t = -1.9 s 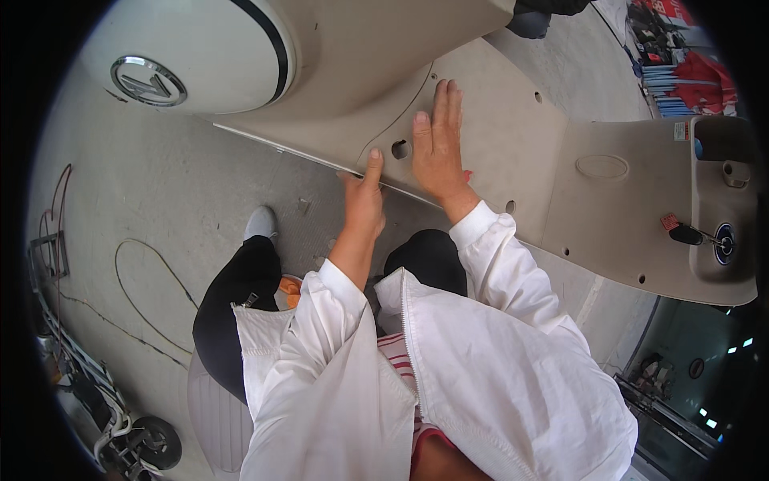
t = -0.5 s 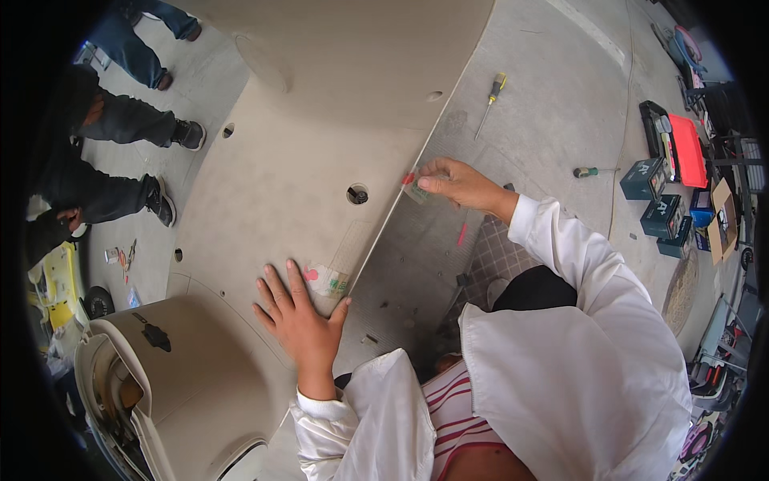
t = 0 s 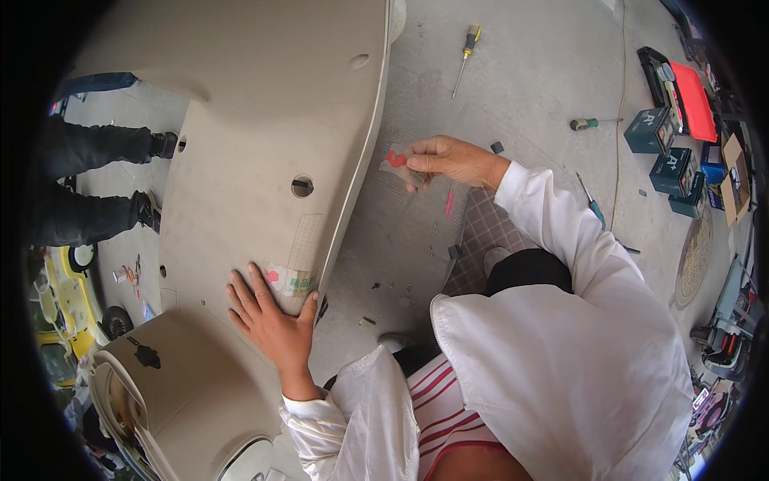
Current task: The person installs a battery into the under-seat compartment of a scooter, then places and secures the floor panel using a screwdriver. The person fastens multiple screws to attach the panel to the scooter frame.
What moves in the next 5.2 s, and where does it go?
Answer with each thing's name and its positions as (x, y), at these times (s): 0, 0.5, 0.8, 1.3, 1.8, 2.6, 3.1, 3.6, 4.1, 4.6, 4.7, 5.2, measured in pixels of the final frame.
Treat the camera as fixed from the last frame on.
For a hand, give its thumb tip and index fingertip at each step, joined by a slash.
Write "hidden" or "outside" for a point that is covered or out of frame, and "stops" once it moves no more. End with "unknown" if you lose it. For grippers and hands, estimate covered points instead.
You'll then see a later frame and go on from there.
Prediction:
scrap of clear tape with red and green print: (398, 164) (357, 141) (346, 146) (358, 150) (486, 146) (485, 106) stops
right hand: (402, 169)/(400, 179) (370, 147)/(366, 139) (359, 174)/(351, 155) (368, 157)/(373, 139) (476, 135)/(479, 137) (495, 166)/(501, 147) (365, 170)/(348, 135) (281, 170)/(278, 148) (288, 174)/(282, 148) (292, 171)/(280, 150) stops

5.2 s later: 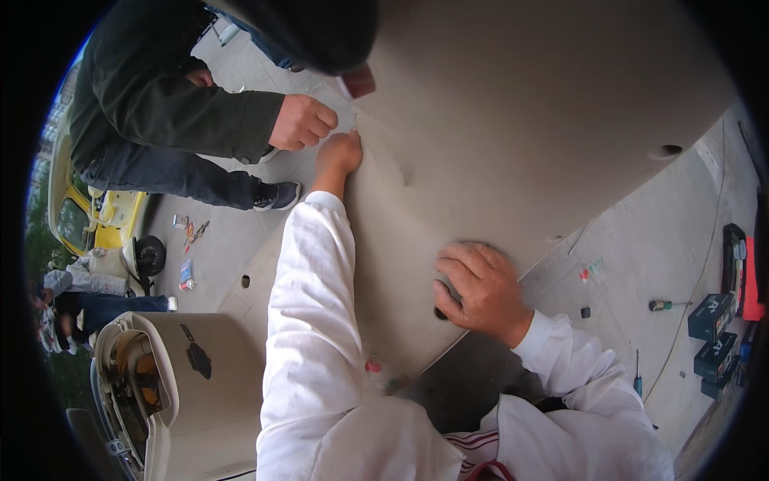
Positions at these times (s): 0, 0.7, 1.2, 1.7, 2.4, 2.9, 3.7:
yellow and grey screwdriver: (595, 212) (595, 212) (595, 212) (595, 212) (595, 212) (594, 209) (571, 279)
left hand: (353, 130)/(348, 143) (239, 236)/(235, 252) (240, 237)/(235, 252) (294, 265)/(281, 245) (387, 367)/(357, 323) (394, 378)/(364, 329) (403, 379)/(375, 330)
right hand: (439, 284)/(443, 269) (430, 274)/(436, 267) (433, 274)/(441, 271) (511, 300)/(508, 283) (643, 332)/(654, 317) (565, 234)/(572, 226) (565, 283)/(575, 273)

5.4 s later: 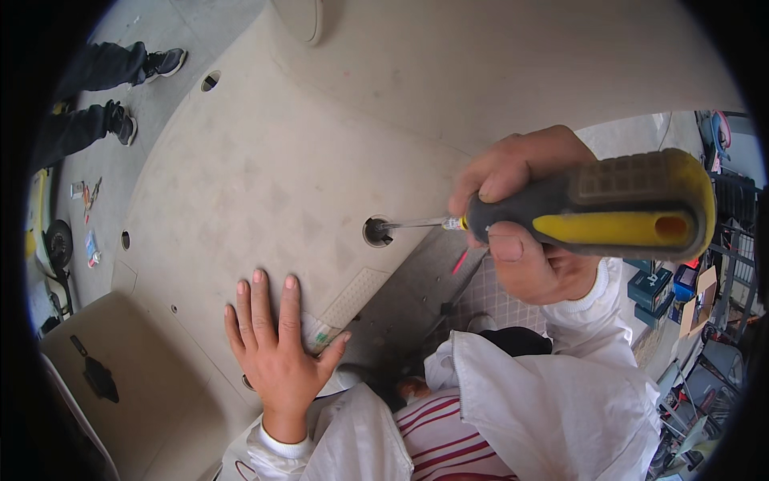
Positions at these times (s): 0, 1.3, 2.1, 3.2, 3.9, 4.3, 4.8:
yellow and grey screwdriver: (565, 214) (579, 189) (529, 93) (586, 287) (562, 236) (562, 232) (606, 234)
right hand: (465, 238)/(483, 178) (464, 202)/(479, 156) (451, 129)/(440, 125) (427, 271)/(458, 218) (449, 229)/(451, 193) (431, 240)/(438, 196) (466, 233)/(469, 183)

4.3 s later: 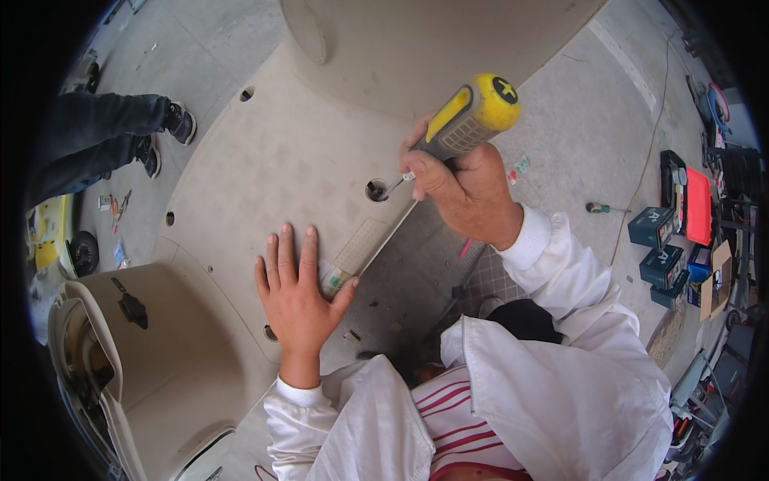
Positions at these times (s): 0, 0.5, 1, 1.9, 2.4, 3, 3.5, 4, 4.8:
yellow and grey screwdriver: (460, 127) (486, 120) (490, 121) (488, 164) (484, 151) (347, 172) (308, 208) (273, 208) (362, 163)
left hand: (349, 278)/(311, 229) (347, 280)/(308, 229) (351, 279)/(310, 232) (353, 282)/(310, 237) (351, 281)/(310, 236) (369, 250)/(275, 100) (346, 301)/(233, 190) (262, 264)/(201, 202) (367, 158)/(344, 97)
right hand: (404, 172)/(408, 148) (421, 158)/(424, 132) (425, 153)/(426, 126) (409, 206)/(415, 147) (407, 196)/(412, 154) (354, 216)/(342, 161) (422, 129)/(408, 132) (424, 147)/(416, 143) (361, 155)/(305, 128)

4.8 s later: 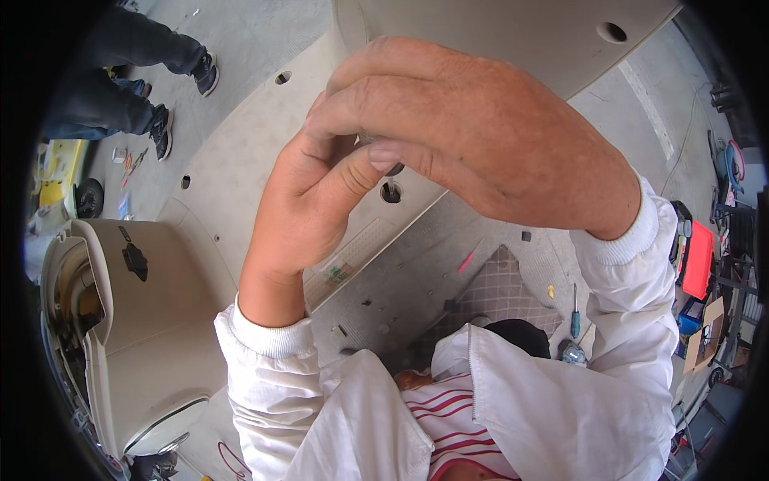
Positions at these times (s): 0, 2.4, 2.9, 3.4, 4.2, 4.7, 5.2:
yellow and grey screwdriver: (387, 162) hidden hidden (401, 120) (394, 124) (397, 107) (394, 119)
left hand: (392, 159)/(380, 100) (288, 323)/(282, 322) (286, 319)/(279, 319) (285, 313)/(275, 309) (422, 112)/(377, 77) (404, 110)/(368, 74) (386, 128)/(367, 84)

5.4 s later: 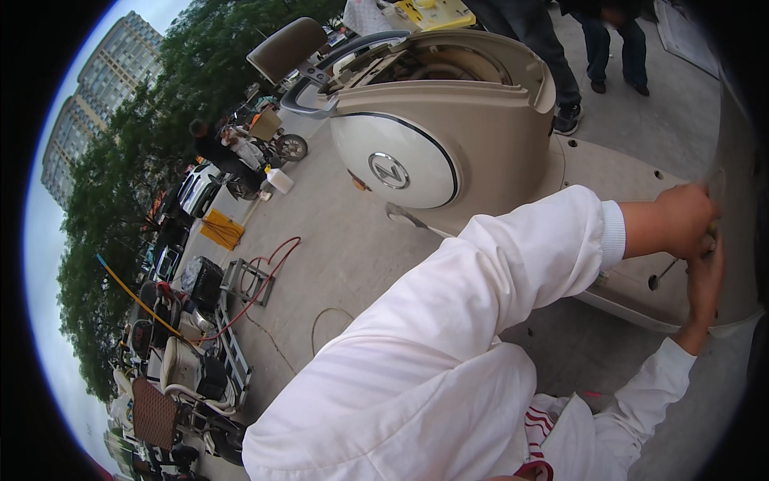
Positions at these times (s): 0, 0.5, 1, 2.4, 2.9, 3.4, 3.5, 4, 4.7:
yellow and grey screwdriver: (694, 247) (690, 228) (691, 226) (691, 225) (691, 225) (687, 230) (688, 229) (690, 246) (686, 240)
left hand: (696, 244)/(707, 224) (697, 231)/(716, 210) (699, 224)/(710, 207) (694, 217)/(713, 211) (692, 221)/(709, 212) (697, 236)/(711, 215) (697, 243)/(711, 220) (585, 242)/(593, 220) (546, 221)/(550, 214)
right hand: (692, 234)/(699, 217) (676, 232)/(687, 227) (670, 230)/(689, 227) (672, 229)/(688, 224) (671, 232)/(681, 229) (674, 232)/(685, 218) (670, 232)/(682, 217) (679, 230)/(677, 233) (701, 213)/(690, 225)

